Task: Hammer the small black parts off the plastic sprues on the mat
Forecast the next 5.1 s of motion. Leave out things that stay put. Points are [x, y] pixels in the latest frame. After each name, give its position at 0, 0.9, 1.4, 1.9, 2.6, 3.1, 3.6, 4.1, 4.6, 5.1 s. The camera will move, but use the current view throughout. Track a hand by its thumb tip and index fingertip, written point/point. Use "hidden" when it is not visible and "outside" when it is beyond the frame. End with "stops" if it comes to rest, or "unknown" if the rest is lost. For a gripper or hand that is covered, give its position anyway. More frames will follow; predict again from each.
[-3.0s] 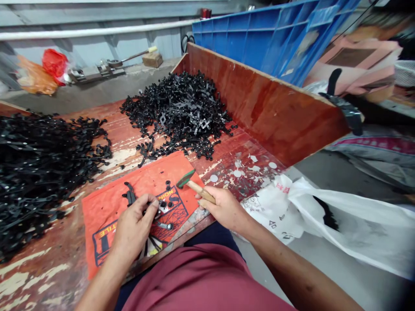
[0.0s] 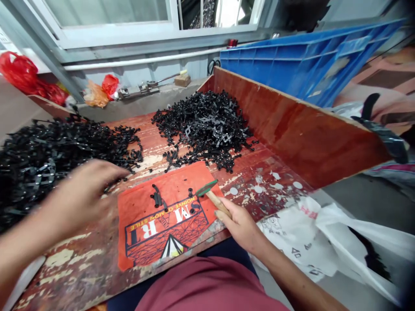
green-headed hammer with wooden handle: [219, 205] [226, 221] [228, 226] [228, 220] [221, 207] [218, 224] [213, 206] [223, 227] [210, 255] [217, 234]
black plastic sprue: [156, 196] [172, 212] [180, 210] [183, 209] [181, 211] [183, 211] [186, 206] [190, 200] [197, 215] [178, 205]
left hand: [131, 195]/[142, 184] [183, 214]/[181, 214] [184, 209]/[182, 217] [190, 208]/[186, 218] [188, 212]/[184, 211] [187, 210]/[185, 210] unknown
right hand: [217, 212]/[208, 196] [228, 225]/[215, 211] [230, 229]/[218, 215] [228, 224]/[217, 204] [222, 214]/[207, 196] [216, 222]/[204, 202] [207, 216]/[200, 203] [220, 222]/[211, 224] [217, 236]/[204, 234] [218, 231]/[204, 224]

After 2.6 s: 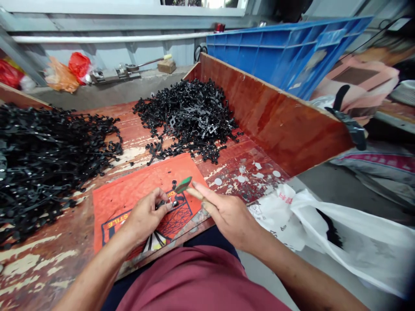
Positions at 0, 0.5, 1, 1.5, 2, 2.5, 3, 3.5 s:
green-headed hammer with wooden handle: [202, 198] [200, 215] [195, 197] [204, 218] [189, 246] [199, 224] [212, 227] [211, 225]
black plastic sprue: [163, 204] [165, 204] [168, 199] [171, 193] [176, 208] [158, 199] [166, 190] [166, 189]
right hand: [203, 204]/[189, 187] [198, 213]/[187, 194] [189, 207]/[181, 195] [201, 213]/[192, 215] [196, 227]/[184, 225] [200, 221]/[186, 216] [205, 227]/[196, 225] [206, 226]/[194, 221]

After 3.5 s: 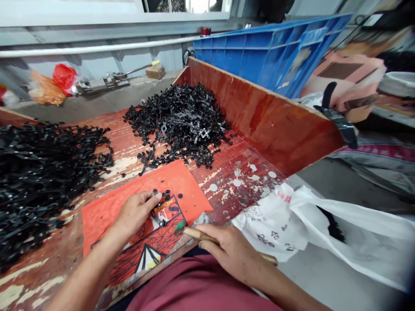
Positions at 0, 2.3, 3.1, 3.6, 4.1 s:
green-headed hammer with wooden handle: [207, 238] [206, 210] [200, 191] [196, 198] [191, 191]
black plastic sprue: [160, 200] [159, 206] [160, 206] [160, 205] [153, 191]
left hand: [164, 195]/[160, 207] [165, 193]/[162, 204] [168, 192]/[165, 203] [169, 193]/[164, 204] [147, 183]/[150, 182]
right hand: [202, 239]/[190, 235] [205, 210]/[193, 196] [190, 191]/[182, 175] [187, 194]/[179, 178] [183, 201]/[179, 194]

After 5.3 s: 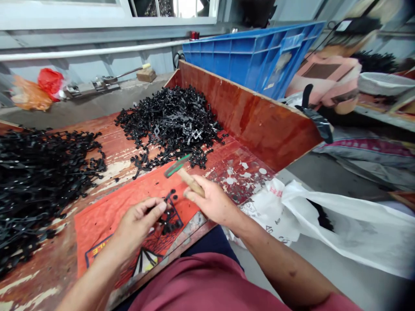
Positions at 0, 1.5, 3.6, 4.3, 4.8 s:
green-headed hammer with wooden handle: [195, 186] [215, 211] [213, 195] [234, 201] [236, 178]
left hand: [169, 205]/[168, 213] [169, 192]/[164, 210] unknown
right hand: [188, 197]/[186, 193] [214, 213]/[202, 205] [212, 200]/[205, 188] [216, 192]/[212, 191] [217, 138]/[219, 133]

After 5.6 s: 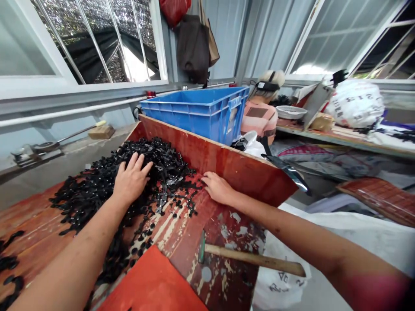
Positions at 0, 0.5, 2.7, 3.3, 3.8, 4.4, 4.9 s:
handful of small black parts: hidden hidden [138, 243] outside outside outside outside
left hand: [146, 176]/[152, 164] [140, 198]/[142, 185] [123, 234]/[125, 229] outside outside [104, 237]/[88, 222] [135, 244]/[124, 240]
right hand: [202, 186]/[197, 181] [174, 179]/[178, 168] unknown

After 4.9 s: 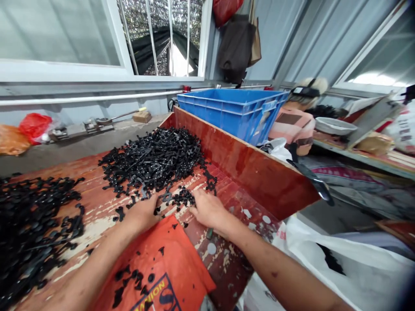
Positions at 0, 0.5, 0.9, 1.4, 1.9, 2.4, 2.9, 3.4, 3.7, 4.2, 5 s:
handful of small black parts: [178, 199] [172, 195] [138, 264] [140, 279] [119, 300] outside outside stops
left hand: [159, 207]/[153, 201] [172, 200]/[168, 195] [129, 256]/[136, 239] outside/[115, 296] outside outside outside outside outside [17, 309]/[35, 297] outside
right hand: [188, 210]/[189, 200] [166, 196]/[168, 192] [157, 247]/[145, 241] outside outside outside outside outside outside outside [98, 233]/[100, 221]

